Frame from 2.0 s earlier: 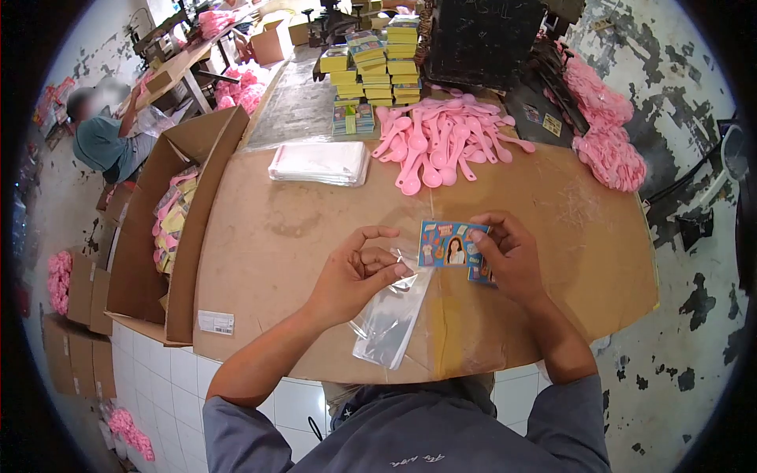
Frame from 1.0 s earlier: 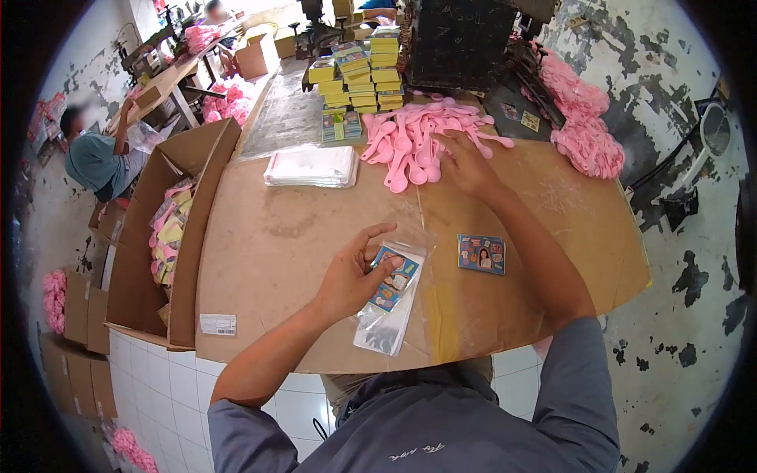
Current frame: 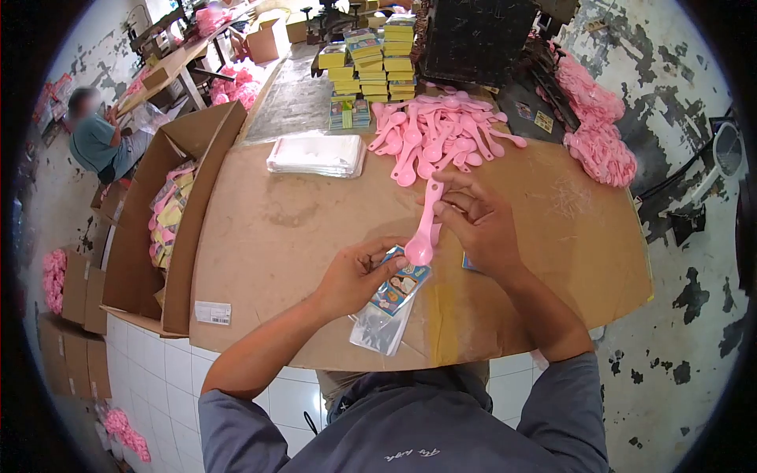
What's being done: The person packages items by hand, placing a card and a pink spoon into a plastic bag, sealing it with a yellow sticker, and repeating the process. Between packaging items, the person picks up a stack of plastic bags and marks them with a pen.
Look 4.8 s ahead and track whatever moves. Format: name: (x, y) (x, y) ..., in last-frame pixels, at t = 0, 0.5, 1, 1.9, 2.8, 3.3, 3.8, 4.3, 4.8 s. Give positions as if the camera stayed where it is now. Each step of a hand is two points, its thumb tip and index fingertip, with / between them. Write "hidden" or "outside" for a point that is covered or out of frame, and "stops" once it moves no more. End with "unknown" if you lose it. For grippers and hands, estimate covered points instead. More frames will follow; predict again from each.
blue picture card with yellow back: (399, 283) (397, 274) (397, 284) (399, 304) (406, 281) (408, 274) (421, 270) stops
clear plastic bag: (395, 287) (393, 280) (400, 272) (399, 295) (405, 270) (406, 263) (421, 271) stops
pink plastic spoon: (425, 226) (398, 283) (417, 279) (390, 331) (411, 313) (411, 306) (419, 298) (420, 303) (419, 307)
pink plastic spoon: (435, 231) (432, 230) hidden hidden (453, 217) stops
left hand: (404, 263)/(410, 248) (401, 258)/(408, 240) (400, 273)/(406, 233) (390, 264)/(391, 234) (390, 243)/(392, 223) (381, 239)/(387, 223) (391, 251)/(401, 241) (392, 252)/(405, 244) (396, 255)/(404, 245)
right hand: (439, 209)/(434, 174) (433, 233)/(421, 204) (434, 268)/(435, 255) (407, 256)/(402, 238) (586, 204)/(585, 171) (422, 260)/(409, 240) (439, 242)/(428, 237) (445, 250)/(433, 244) (441, 250)/(432, 241)

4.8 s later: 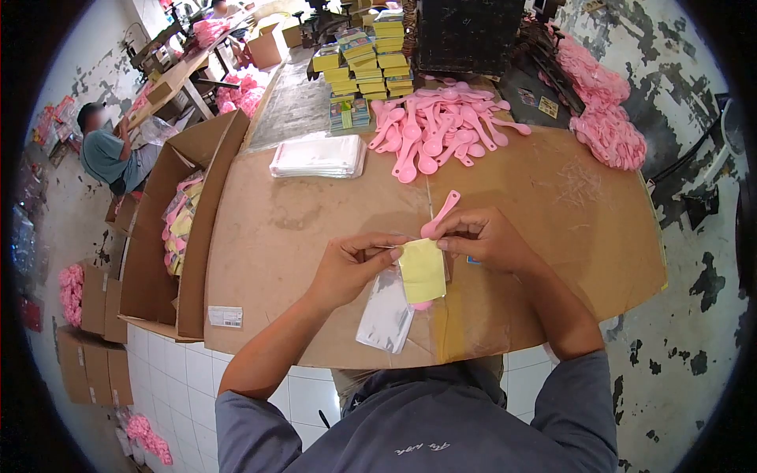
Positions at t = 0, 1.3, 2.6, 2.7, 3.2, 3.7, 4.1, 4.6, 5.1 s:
pink plastic spoon: (441, 214) (441, 214) (441, 214) (441, 214) (441, 214) (420, 208) (428, 245) (390, 288) (382, 289)
blue picture card with yellow back: hidden (490, 250) (450, 236) (448, 238) (403, 258) (379, 276) (388, 280) (373, 312) (394, 295)
clear plastic bag: (387, 310) (387, 310) (388, 283) (391, 284) (386, 279) (379, 273) (388, 279) (382, 296) (388, 281)
left hand: (396, 253)/(404, 242) (382, 249)/(369, 242) (395, 254)/(389, 223) (397, 256)/(391, 224) (396, 257)/(393, 224) (392, 247)/(391, 222) (397, 254)/(402, 237) (395, 258)/(408, 243) (396, 277)/(404, 234)
right hand: (441, 246)/(432, 237) (506, 243)/(504, 227) (466, 225)/(460, 211) (464, 231)/(457, 218) (438, 241)/(429, 233) (456, 209)/(446, 202) (463, 225)/(455, 223) (436, 231)/(396, 195) (428, 249)/(420, 236)

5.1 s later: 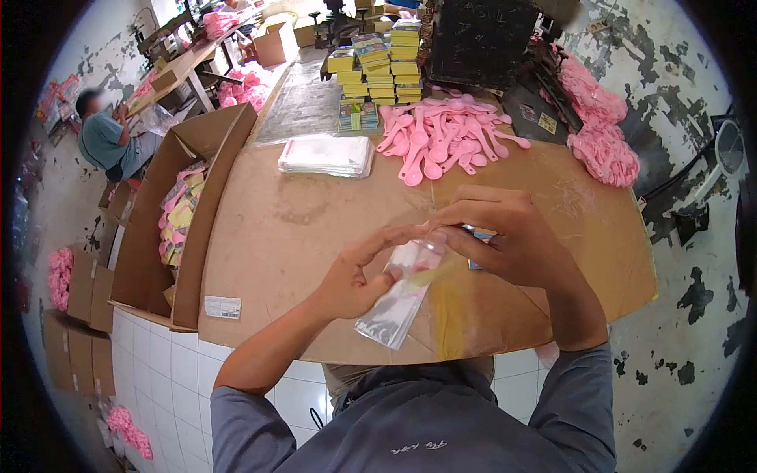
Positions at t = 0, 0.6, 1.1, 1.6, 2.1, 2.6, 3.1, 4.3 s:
pink plastic spoon: (414, 270) hidden hidden hidden (407, 234) (414, 235) (419, 236) hidden
blue picture card with yellow back: (423, 276) (405, 297) (406, 280) (413, 276) (420, 265) (423, 270) (427, 268) (179, 197)
clear plastic bag: (419, 263) (406, 284) (406, 267) (415, 259) (420, 262) (426, 267) (429, 267) (181, 196)
left hand: (407, 271)/(416, 230) (408, 260)/(408, 220) (400, 255)/(404, 222) (399, 238)/(404, 217) (401, 240)/(407, 224) (399, 247)/(408, 234) (403, 245)/(412, 234) (381, 237)/(376, 227)
right hand: (444, 242)/(437, 230) (425, 238)/(420, 218) (530, 248)/(529, 254) (567, 192)/(567, 172) (437, 242)/(427, 231) (450, 237)/(439, 235) (443, 243)/(434, 223) (500, 247)/(495, 229)

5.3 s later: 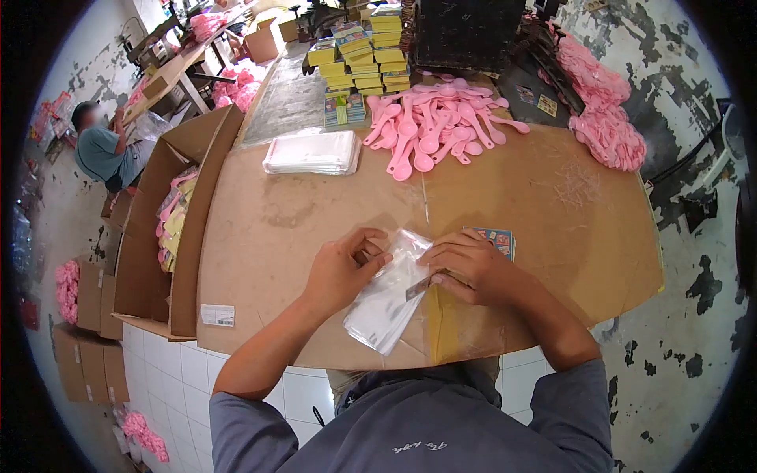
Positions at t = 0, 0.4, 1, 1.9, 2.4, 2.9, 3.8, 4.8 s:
blue picture card with yellow back: (420, 287) (427, 288) (425, 279) (393, 273) (380, 293) (373, 284) (371, 301) (339, 338)
clear plastic bag: (388, 286) (382, 269) (389, 288) (391, 281) (387, 282) (382, 278) (384, 288) (375, 303)
pink plastic spoon: hidden hidden hidden hidden hidden (441, 211) (387, 291) (396, 273)
left hand: (385, 258)/(382, 247) (365, 235)/(363, 228) (402, 272)/(399, 235) (401, 267)/(400, 228) (398, 260)/(399, 228) (394, 257)/(396, 232) (397, 264)/(408, 244) (390, 265)/(388, 226)
right hand: (438, 279)/(428, 266) (441, 276)/(429, 263) (442, 265)/(427, 244) (436, 249)/(424, 237) (470, 160)/(457, 147) (457, 183)/(447, 162) (428, 229)/(411, 210) (398, 249)/(391, 228)

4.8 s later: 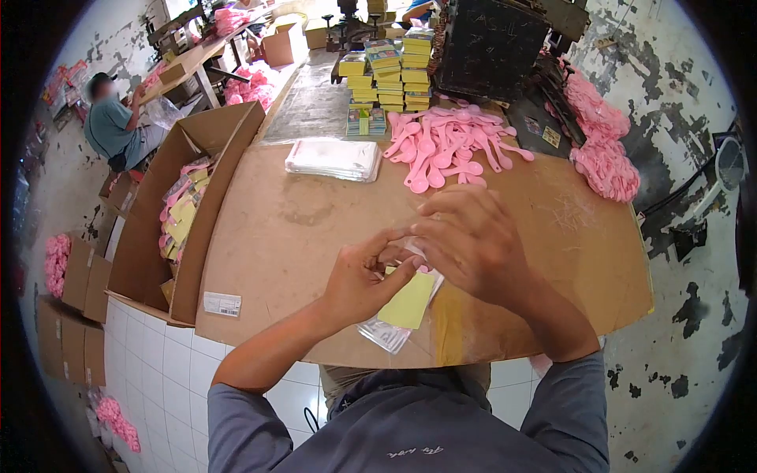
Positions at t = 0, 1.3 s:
blue picture card with yellow back: (407, 299) (417, 285)
left hand: (414, 262)/(415, 228) (414, 252)/(420, 245)
right hand: (429, 245)/(427, 225) (500, 247)/(498, 221)

